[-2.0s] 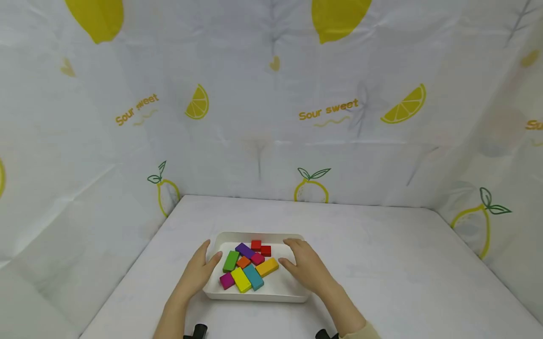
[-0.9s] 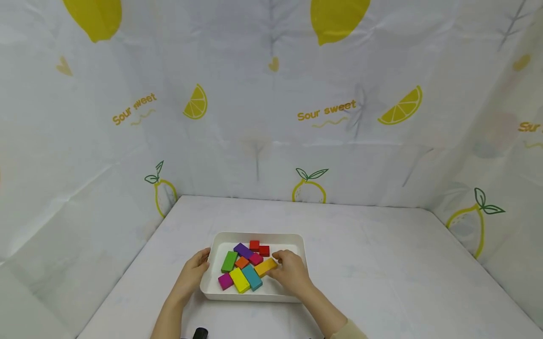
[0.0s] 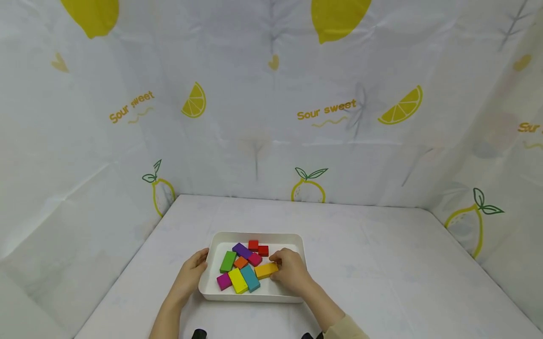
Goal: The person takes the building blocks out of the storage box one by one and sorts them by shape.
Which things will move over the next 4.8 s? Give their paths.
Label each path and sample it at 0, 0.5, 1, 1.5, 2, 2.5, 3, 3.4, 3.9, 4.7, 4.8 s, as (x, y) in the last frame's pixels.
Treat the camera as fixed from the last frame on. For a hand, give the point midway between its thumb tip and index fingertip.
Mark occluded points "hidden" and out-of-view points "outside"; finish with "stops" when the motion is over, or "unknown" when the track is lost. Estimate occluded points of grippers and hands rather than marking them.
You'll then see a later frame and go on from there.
orange-yellow rectangular block: (266, 270) (266, 271) (268, 270) (268, 271) (273, 264) (309, 237) (322, 247) (325, 251) stops
right hand: (275, 270) (272, 272) (272, 272) (272, 273) (279, 266) (316, 240) (332, 252) stops

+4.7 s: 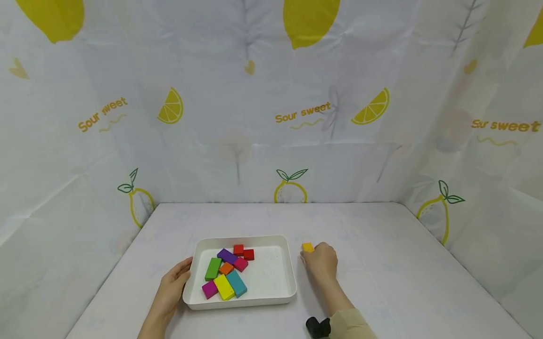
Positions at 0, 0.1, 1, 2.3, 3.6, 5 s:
teal rectangular block: (237, 283) (237, 283) (237, 283) (235, 279) (236, 279) (269, 244)
right hand: (316, 254) (317, 252) (265, 248) (241, 286) (243, 287) (278, 250)

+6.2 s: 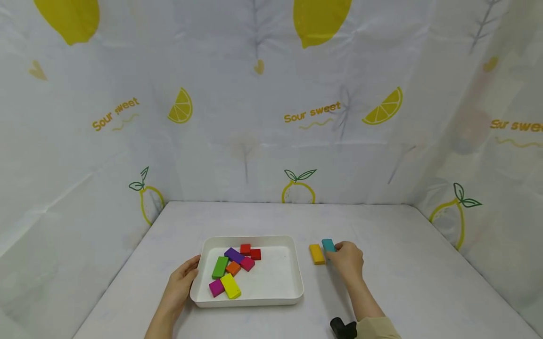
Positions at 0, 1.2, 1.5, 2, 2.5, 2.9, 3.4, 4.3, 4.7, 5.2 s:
right hand: (340, 253) (339, 258) (339, 258) (339, 251) (320, 243) (292, 243) (264, 259) (237, 286) stops

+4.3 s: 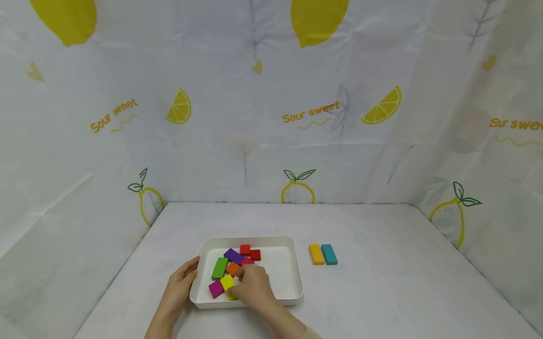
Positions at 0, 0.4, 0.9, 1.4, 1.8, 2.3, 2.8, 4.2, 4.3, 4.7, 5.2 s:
bright yellow rectangular block: (229, 284) (229, 284) (229, 284) (230, 284) (230, 283) (238, 273) (266, 250) (333, 247) (337, 247) stops
right hand: (236, 287) (236, 289) (235, 291) (236, 292) (237, 292) (245, 279) (272, 255) (345, 252) (348, 253) stops

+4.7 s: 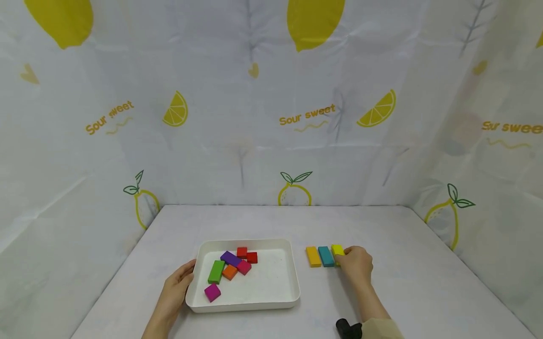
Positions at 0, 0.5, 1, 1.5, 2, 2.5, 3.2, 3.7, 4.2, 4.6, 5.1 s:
right hand: (349, 257) (348, 256) (348, 257) (348, 257) (338, 247) (296, 236) (248, 254) (240, 259) (238, 259) (239, 260) (243, 263)

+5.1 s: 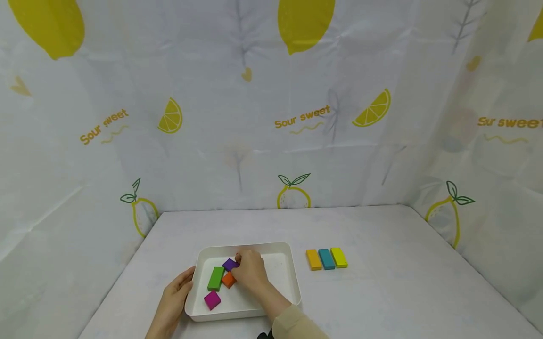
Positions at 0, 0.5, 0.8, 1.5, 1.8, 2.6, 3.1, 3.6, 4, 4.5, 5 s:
purple rectangular block: (230, 265) (232, 265) (233, 266) (234, 263) (240, 260) (268, 240) (297, 235) (325, 236) (346, 242) (351, 249) (350, 254)
right hand: (242, 268) (244, 268) (245, 269) (244, 269) (247, 263) (276, 243) (307, 238) (336, 239) (357, 246) (362, 254) (362, 258)

